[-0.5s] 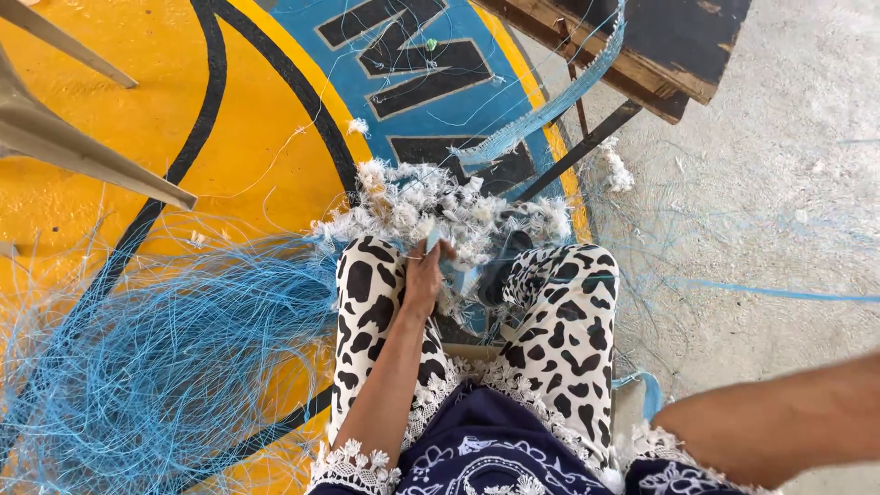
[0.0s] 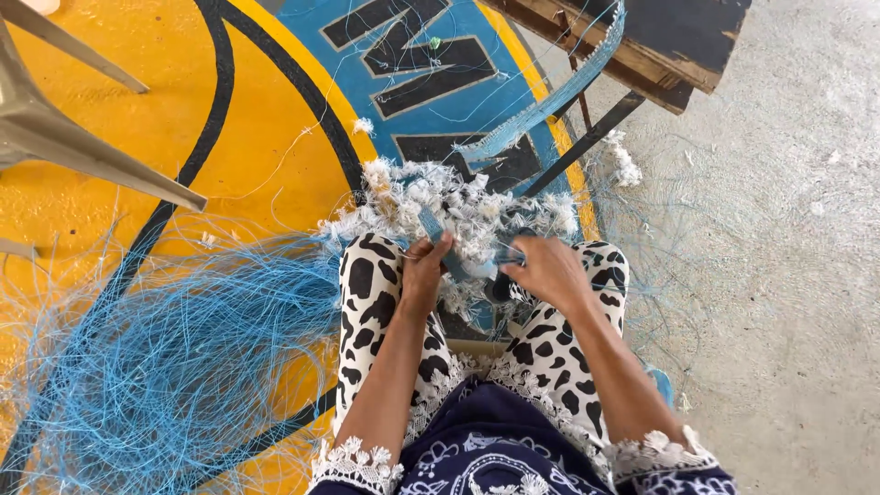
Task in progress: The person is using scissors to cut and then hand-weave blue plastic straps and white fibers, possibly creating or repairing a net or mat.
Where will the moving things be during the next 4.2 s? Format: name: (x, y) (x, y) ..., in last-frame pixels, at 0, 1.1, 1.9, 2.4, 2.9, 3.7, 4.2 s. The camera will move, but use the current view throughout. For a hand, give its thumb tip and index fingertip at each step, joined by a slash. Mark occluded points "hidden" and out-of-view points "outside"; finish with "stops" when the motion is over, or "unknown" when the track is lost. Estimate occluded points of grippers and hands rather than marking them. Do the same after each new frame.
light blue woven strap piece: (465, 263) (472, 272) (448, 270) (502, 399) stops
bunch of thin blue plastic strands: hidden hidden (701, 242) (595, 183) (496, 128) (487, 175) (404, 146)
left hand: (448, 236)/(447, 246) (463, 246)/(480, 252) (453, 281)/(468, 281) (465, 396)/(479, 367) (333, 238)/(322, 239) (354, 325)/(361, 316) outside
right hand: (516, 269)/(519, 263) (483, 227)/(482, 236) (805, 117)/(793, 149) unknown

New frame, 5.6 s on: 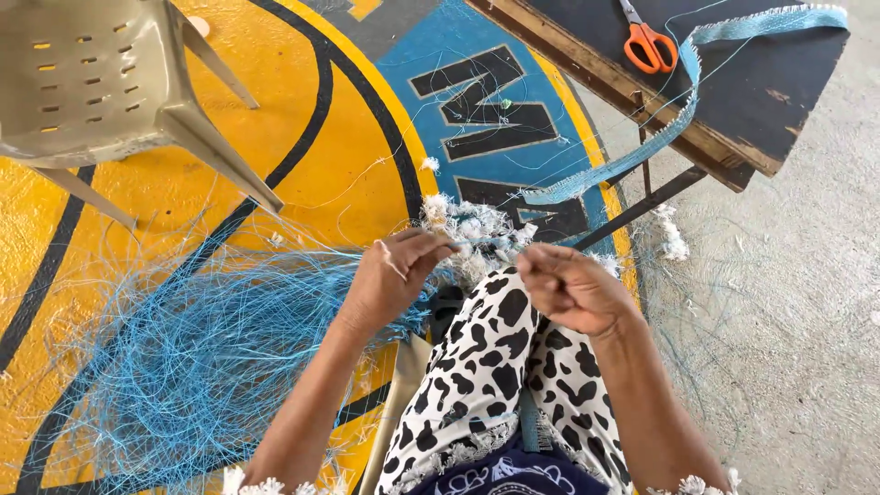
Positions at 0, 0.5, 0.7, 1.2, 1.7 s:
bunch of thin blue plastic strands: (344, 253) (492, 248) (482, 249) (496, 279) (470, 260)
left hand: (439, 249)/(443, 244) (484, 269)/(486, 269) (489, 261)/(480, 272) (509, 285)/(497, 303) (488, 269)/(490, 282)
right hand: (531, 257)/(526, 276) (495, 271)/(490, 270) (486, 286)/(483, 287) (511, 294)/(516, 297) (513, 266)/(509, 267)

